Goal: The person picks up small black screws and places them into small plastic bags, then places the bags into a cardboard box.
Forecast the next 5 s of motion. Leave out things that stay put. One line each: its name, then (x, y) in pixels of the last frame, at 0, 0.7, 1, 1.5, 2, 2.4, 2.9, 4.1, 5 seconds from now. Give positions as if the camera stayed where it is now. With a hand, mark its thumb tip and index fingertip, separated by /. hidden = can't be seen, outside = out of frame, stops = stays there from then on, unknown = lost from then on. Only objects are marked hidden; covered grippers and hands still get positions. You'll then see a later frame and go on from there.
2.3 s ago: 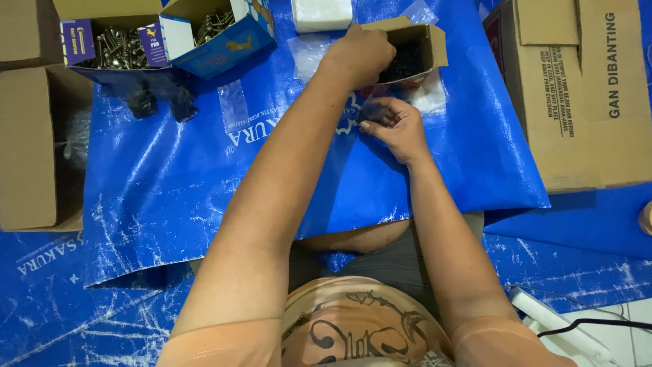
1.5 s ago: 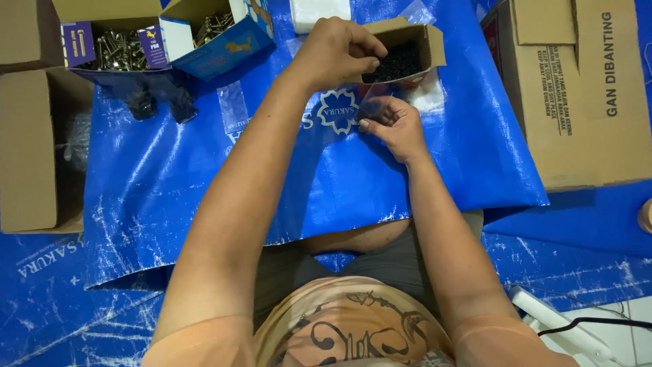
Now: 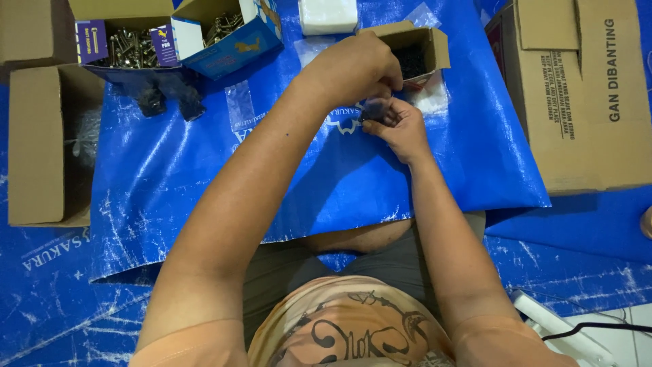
left hand: (384, 92)/(396, 81) (387, 91)/(391, 81) (386, 51)/(391, 45) (372, 62)/(373, 65) (371, 70)/(377, 69) (377, 70)/(382, 77) (372, 68)/(372, 74) (378, 92)/(381, 88) (365, 64)/(371, 64)

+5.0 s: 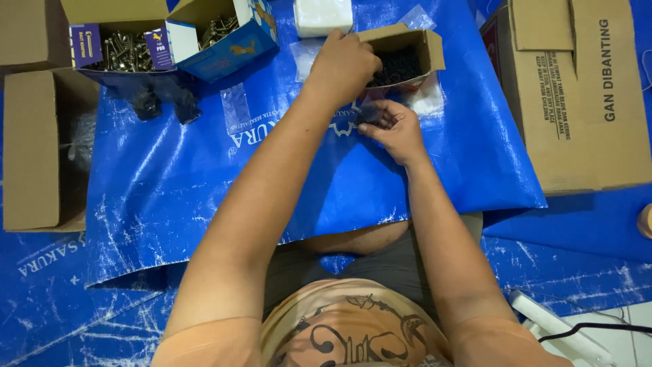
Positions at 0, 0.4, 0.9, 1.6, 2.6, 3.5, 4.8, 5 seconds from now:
small clear plastic bag of black screws: (372, 113) (370, 113) (370, 113) (371, 113) (368, 114) (367, 116) (353, 119) (356, 121)
left hand: (362, 67)/(368, 66) (360, 73)/(357, 64) (361, 75)/(362, 75) (365, 61)/(366, 57) (365, 91)/(375, 90) (367, 133)/(359, 104) (358, 133)/(349, 106) (361, 138)/(354, 113)

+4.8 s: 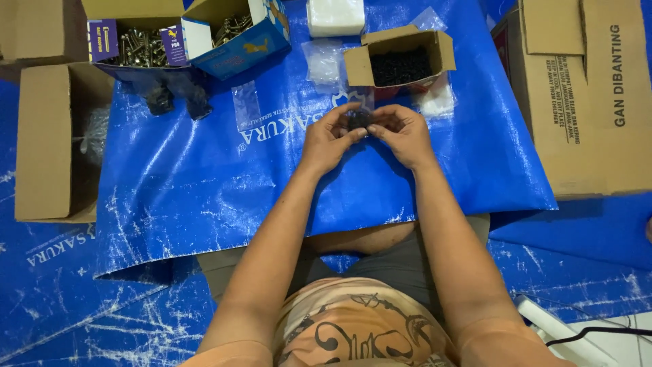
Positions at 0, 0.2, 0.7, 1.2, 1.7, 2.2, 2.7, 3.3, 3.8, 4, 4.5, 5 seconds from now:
right hand: (369, 130)/(374, 114) (376, 125)/(376, 103) (401, 79)/(407, 55) (410, 77)/(398, 66) (413, 66)/(404, 52) (400, 71)/(399, 50) (377, 101)/(368, 84) (373, 97)/(367, 79) (372, 98)/(370, 79) (369, 91)/(367, 75) (380, 87)/(381, 71) (371, 127)/(371, 112)

